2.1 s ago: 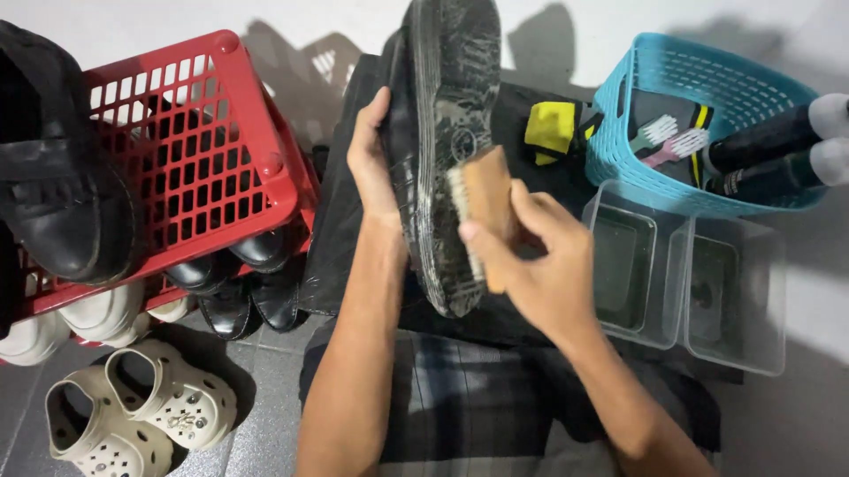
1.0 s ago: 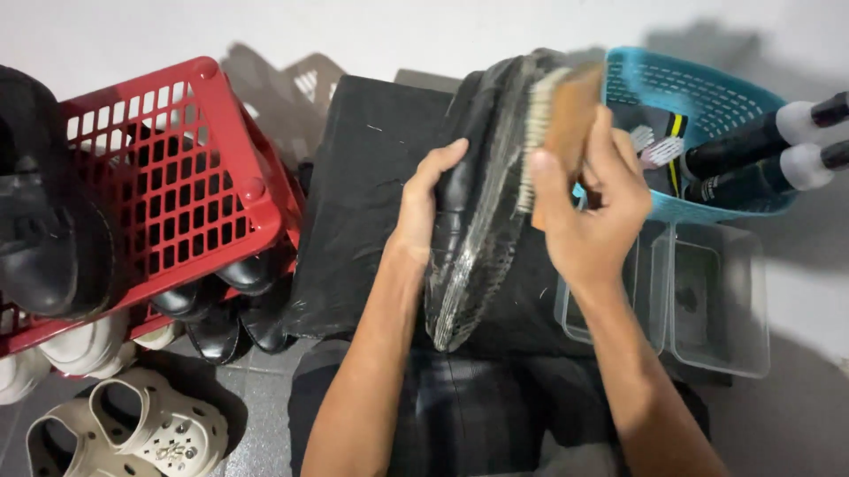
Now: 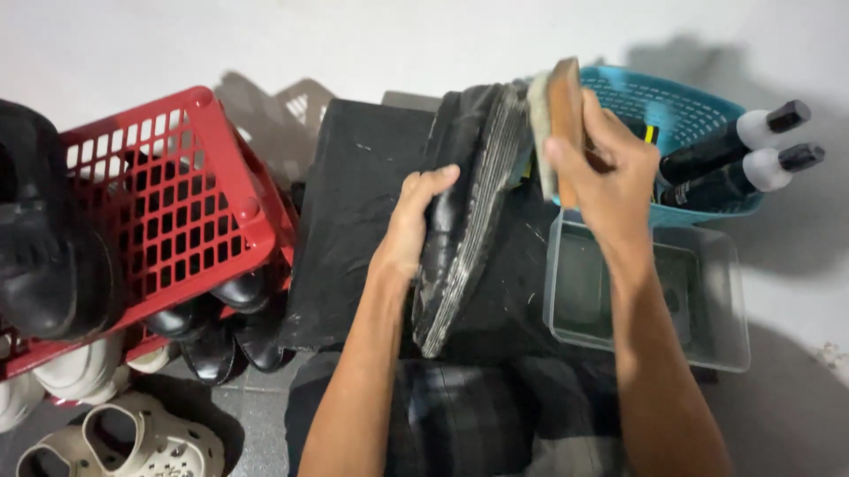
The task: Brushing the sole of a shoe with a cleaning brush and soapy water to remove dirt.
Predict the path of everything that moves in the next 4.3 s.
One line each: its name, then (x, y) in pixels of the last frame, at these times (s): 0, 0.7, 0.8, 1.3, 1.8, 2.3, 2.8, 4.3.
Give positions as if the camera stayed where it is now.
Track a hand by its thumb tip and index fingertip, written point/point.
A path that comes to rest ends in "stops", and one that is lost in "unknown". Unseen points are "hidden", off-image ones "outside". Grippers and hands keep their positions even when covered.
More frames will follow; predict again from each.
black leather shoe: (467, 212) (457, 207) (463, 208) (460, 212) (468, 218) (454, 202) (391, 184) (368, 175)
wooden cleaning brush: (558, 129) (533, 141) (540, 141) (560, 122) (573, 116) (554, 146) (481, 196) (452, 269)
left hand: (450, 173)/(431, 195) (449, 171)/(437, 191) (458, 176)/(440, 196) (458, 184)/(404, 194) (472, 192)/(412, 199) (427, 176)/(408, 187) (323, 129)/(345, 125) (282, 140)/(298, 136)
right hand: (554, 145)/(577, 87) (530, 137)/(552, 110) (533, 144)/(554, 115) (565, 146)/(581, 99) (562, 124)/(587, 94) (563, 124)/(532, 130) (485, 180)/(485, 207) (440, 297)/(463, 257)

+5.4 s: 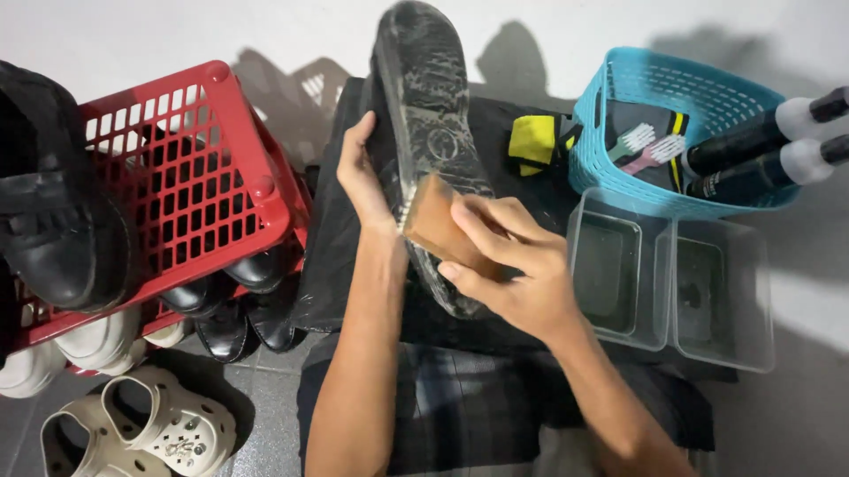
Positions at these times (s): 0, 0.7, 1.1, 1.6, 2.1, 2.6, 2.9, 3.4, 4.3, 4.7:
black leather shoe: (431, 156) (444, 166) (459, 169) (471, 175) (465, 172) (442, 160) (433, 159) (425, 156) (445, 186) (434, 191)
wooden cleaning brush: (448, 231) (469, 251) (736, 287) (696, 271) (543, 268) (509, 199) (487, 212) (479, 167) (451, 206) (482, 194)
left hand: (370, 117)/(385, 116) (393, 116)/(411, 115) (420, 126)/(443, 121) (430, 136)/(454, 132) (421, 130)/(448, 123) (393, 114)/(406, 121) (382, 109)/(402, 112) (365, 101)/(378, 107) (427, 131)/(436, 146) (417, 133)/(414, 152)
right hand: (436, 264)/(448, 210) (457, 289)/(479, 223) (714, 288)/(769, 269) (679, 278)/(704, 253) (559, 308)/(567, 264) (502, 222)/(520, 181) (486, 247)/(498, 202) (472, 194)/(487, 149) (436, 226)/(454, 179) (473, 220)/(481, 178)

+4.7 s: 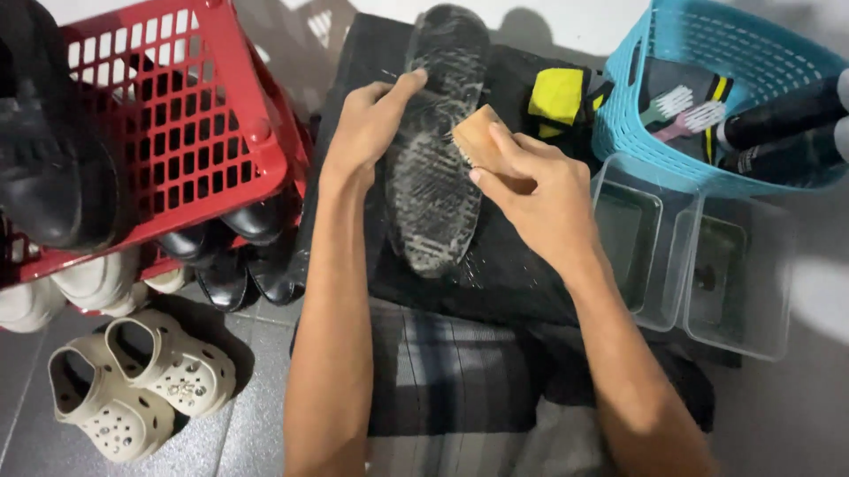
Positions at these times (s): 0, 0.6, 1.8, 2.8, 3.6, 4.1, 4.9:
black leather shoe: (438, 143) (425, 144) (428, 148) (438, 163) (437, 171) (439, 146) (435, 150)
wooden cleaning brush: (491, 148) (443, 198) (429, 216) (457, 137) (417, 144) (433, 173) (444, 236)
left hand: (421, 73)/(419, 98) (401, 108)/(403, 120) (404, 110)/(402, 99) (406, 121)/(408, 113) (399, 106)/(419, 105) (396, 114)/(411, 111) (401, 115)/(413, 108)
right hand: (478, 178)/(491, 131) (453, 230)/(436, 194) (440, 241)/(423, 216) (451, 166)/(450, 131) (421, 175)/(410, 135) (435, 201)/(418, 164) (451, 264)/(435, 236)

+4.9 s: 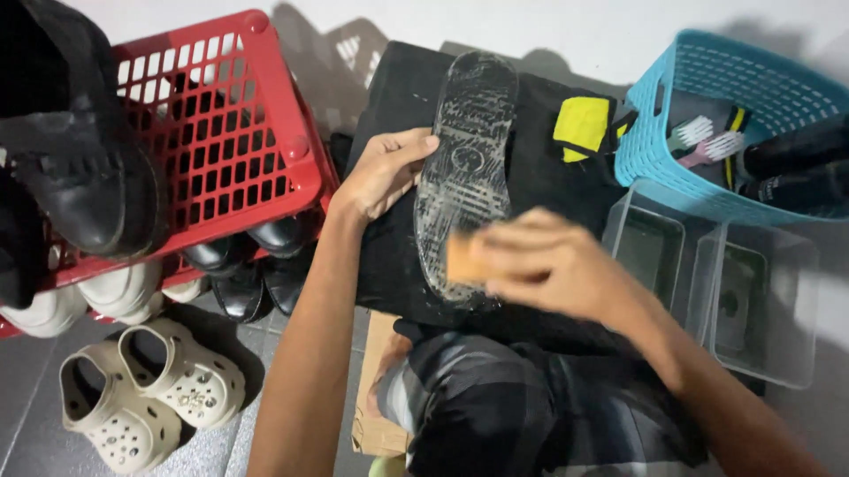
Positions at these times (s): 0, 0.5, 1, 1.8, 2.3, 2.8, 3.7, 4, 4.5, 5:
wooden cleaning brush: (478, 261) (482, 296) (467, 273) (473, 206) (500, 148) (511, 146) (489, 155) (504, 150) (493, 151) (469, 154)
left hand: (437, 142)/(446, 135) (438, 142)/(445, 135) (434, 140)/(434, 149) (433, 135)/(439, 128) (442, 131)/(448, 124) (438, 135)/(442, 131) (447, 132)/(452, 124) (436, 138)/(441, 131) (426, 128)/(440, 140) (420, 113)/(408, 142)
right hand: (483, 288)/(470, 261) (488, 316)/(472, 295) (469, 296)/(452, 271) (474, 231)/(460, 196) (506, 164)/(500, 129) (508, 148)/(515, 131) (496, 187)/(481, 152) (502, 174)/(501, 140) (496, 167)/(492, 137) (482, 188)/(467, 158)

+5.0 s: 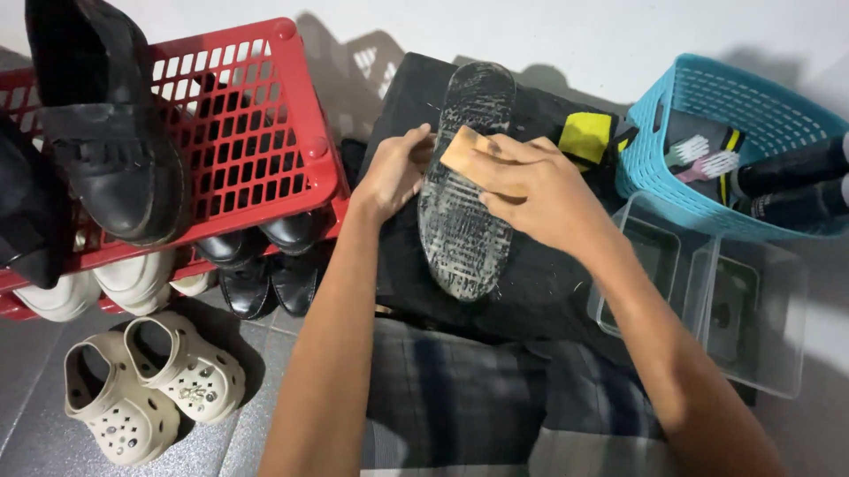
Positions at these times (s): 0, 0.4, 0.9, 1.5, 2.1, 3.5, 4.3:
wooden cleaning brush: (478, 162) (482, 189) (512, 161) (512, 161) (525, 170) (479, 150) (462, 178)
left hand: (432, 124)/(420, 150) (435, 140)/(444, 149) (436, 135)/(444, 140) (435, 138)/(441, 143) (433, 138)/(439, 142) (446, 126)/(448, 141) (433, 134)/(440, 141)
right hand: (488, 193)/(475, 165) (486, 216)/(483, 177) (514, 189)/(514, 141) (513, 189)/(525, 149) (525, 205)/(530, 150) (479, 179)/(481, 133) (469, 211)/(462, 190)

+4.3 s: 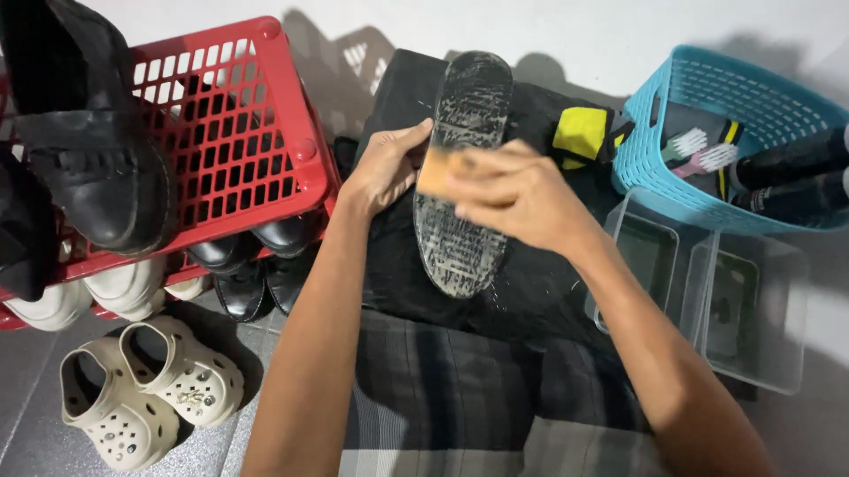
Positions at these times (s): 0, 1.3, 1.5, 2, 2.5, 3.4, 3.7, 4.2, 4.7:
wooden cleaning brush: (455, 178) (481, 48) (455, 78) (465, 65) (475, 98) (495, 129) (520, 81) (479, 98) (505, 65)
left hand: (425, 131)/(433, 137) (435, 132)/(442, 143) (434, 133)/(441, 139) (436, 133)/(445, 137) (434, 133)/(437, 135) (418, 118)/(428, 142) (419, 122)/(441, 143) (428, 116)/(403, 147) (425, 117)/(416, 146)
right hand: (462, 211)/(455, 190) (472, 74)/(495, 37) (458, 98)/(456, 79) (468, 84)/(457, 65) (472, 129)/(475, 62) (501, 159)/(500, 101) (516, 105)/(538, 59) (477, 139)/(478, 92) (507, 92)/(504, 52)

